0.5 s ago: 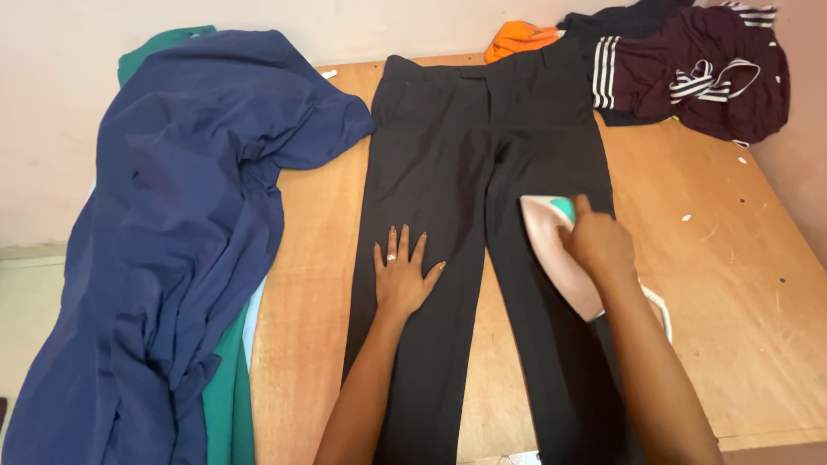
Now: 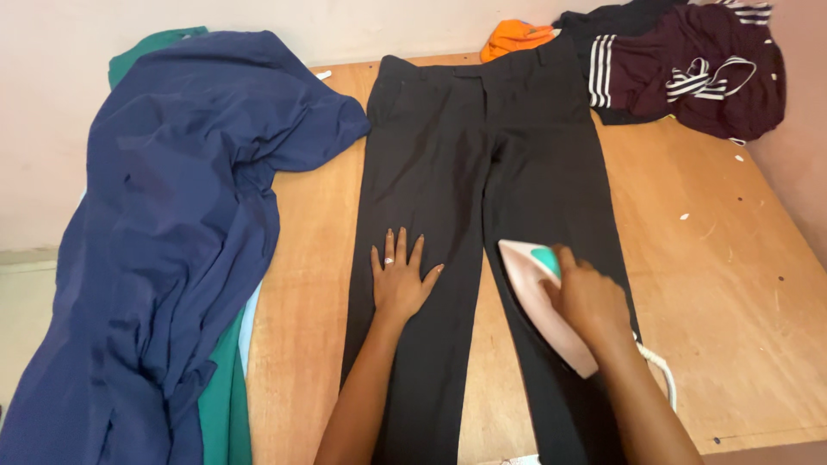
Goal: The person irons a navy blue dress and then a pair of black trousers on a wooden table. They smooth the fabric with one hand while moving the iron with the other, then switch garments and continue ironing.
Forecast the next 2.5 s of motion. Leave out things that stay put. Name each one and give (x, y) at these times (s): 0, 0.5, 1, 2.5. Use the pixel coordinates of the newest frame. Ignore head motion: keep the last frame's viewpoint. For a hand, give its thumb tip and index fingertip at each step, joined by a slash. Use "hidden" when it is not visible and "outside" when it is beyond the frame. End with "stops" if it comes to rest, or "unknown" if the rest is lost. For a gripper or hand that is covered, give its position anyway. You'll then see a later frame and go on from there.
pink and teal clothes iron: (547, 302) (555, 228) (569, 335) (585, 254)
right hand: (545, 284)/(557, 247) (553, 206)/(571, 184) (570, 315)/(581, 280) (584, 236)/(600, 207)

